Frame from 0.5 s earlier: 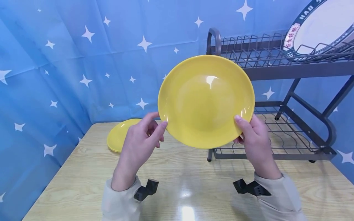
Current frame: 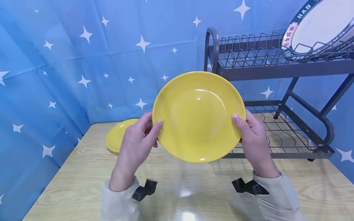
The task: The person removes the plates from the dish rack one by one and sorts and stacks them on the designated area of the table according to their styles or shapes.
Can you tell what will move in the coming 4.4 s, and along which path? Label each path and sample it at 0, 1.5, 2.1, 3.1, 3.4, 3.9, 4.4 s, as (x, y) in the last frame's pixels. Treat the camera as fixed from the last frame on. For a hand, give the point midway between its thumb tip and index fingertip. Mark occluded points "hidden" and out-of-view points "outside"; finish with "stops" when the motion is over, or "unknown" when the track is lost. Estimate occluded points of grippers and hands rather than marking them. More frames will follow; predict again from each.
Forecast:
yellow plate: (199, 117) (193, 116) (181, 110) (153, 101) (150, 103) (146, 105) (138, 109)
left hand: (167, 121) (162, 118) (150, 114) (126, 109) (124, 109) (121, 111) (116, 114)
right hand: (236, 115) (232, 113) (235, 112) (253, 105) (265, 94) (295, 75) (349, 36)

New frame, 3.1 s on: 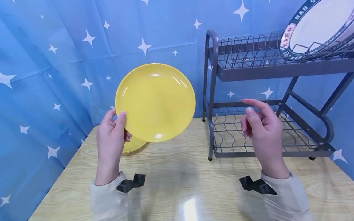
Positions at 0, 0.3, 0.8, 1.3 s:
yellow plate: (155, 103) (153, 104) (148, 106) (140, 111)
left hand: (129, 110) (127, 110) (124, 112) (120, 115)
right hand: (252, 104) (263, 94) (292, 75) (343, 36)

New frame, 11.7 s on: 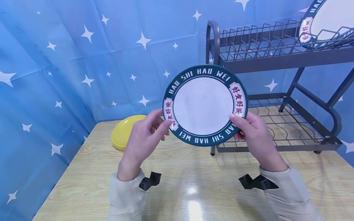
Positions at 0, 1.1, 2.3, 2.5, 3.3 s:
white plate with green lettered rim: (205, 106) (200, 114) (197, 115) (195, 114) (181, 107)
left hand: (175, 118) (173, 122) (170, 120) (169, 120) (160, 116)
right hand: (235, 115) (233, 116) (228, 119) (229, 117) (247, 103)

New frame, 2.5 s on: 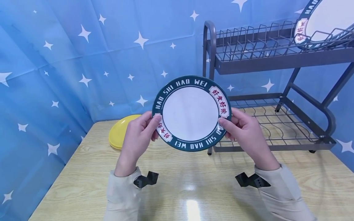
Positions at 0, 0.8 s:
white plate with green lettered rim: (191, 114) (178, 107)
left hand: (166, 120) (156, 115)
right hand: (225, 116) (243, 103)

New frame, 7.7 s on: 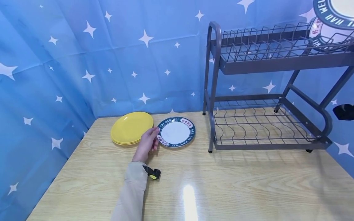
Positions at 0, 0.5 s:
left hand: (162, 129) (160, 117)

